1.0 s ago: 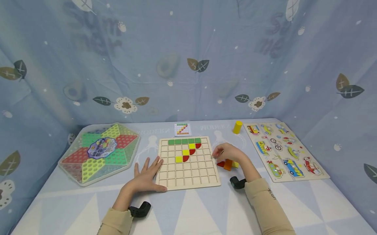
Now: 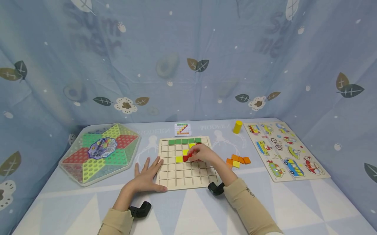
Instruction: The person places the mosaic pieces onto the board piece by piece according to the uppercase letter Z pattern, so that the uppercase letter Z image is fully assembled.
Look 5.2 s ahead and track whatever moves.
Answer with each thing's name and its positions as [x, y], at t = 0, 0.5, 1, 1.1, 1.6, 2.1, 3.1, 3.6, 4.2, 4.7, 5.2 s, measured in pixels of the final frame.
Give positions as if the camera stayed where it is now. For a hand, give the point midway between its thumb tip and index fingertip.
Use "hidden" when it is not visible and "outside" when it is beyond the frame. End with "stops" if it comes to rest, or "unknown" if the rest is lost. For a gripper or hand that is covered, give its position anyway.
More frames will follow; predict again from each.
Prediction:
red quarter-circle tile: [190, 156] [180, 166] stops
yellow square tile: [236, 164] [236, 164] [236, 164] [236, 164] [236, 164] [236, 165] [206, 153] [173, 164] [172, 167] stops
right hand: [186, 158] [179, 166] [180, 163] [183, 160] [215, 156] [234, 168] [203, 154] [172, 162] [171, 165] [198, 158] [222, 166]

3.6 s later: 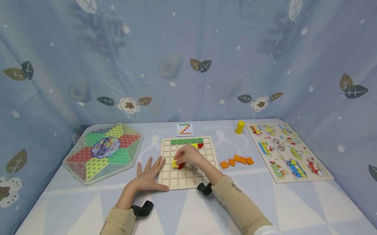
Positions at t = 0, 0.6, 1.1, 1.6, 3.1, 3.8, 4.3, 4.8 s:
orange square tile: [224, 164] [224, 164] [224, 164] [224, 164] [174, 171] stops
right hand: [174, 162] [173, 165] [200, 158] [223, 166] [171, 172] [188, 159] [224, 159] [228, 162]

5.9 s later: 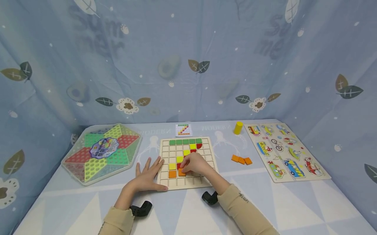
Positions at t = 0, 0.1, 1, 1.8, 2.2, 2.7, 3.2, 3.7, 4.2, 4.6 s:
orange square tile: [235, 158] [235, 158] [235, 158] [233, 155] [213, 155] [193, 169] [189, 173] stops
right hand: [179, 171] [179, 171] [204, 158] [230, 157] [211, 155] [190, 167] [186, 172] [202, 163] [234, 159] [239, 160]

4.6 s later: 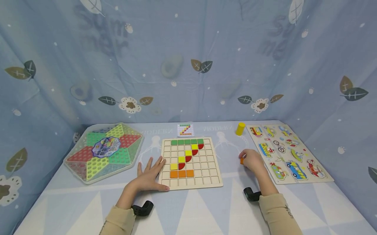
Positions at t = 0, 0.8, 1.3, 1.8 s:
orange square tile: [243, 161] [199, 171] stops
right hand: [240, 160] [197, 167] [195, 173] [220, 157]

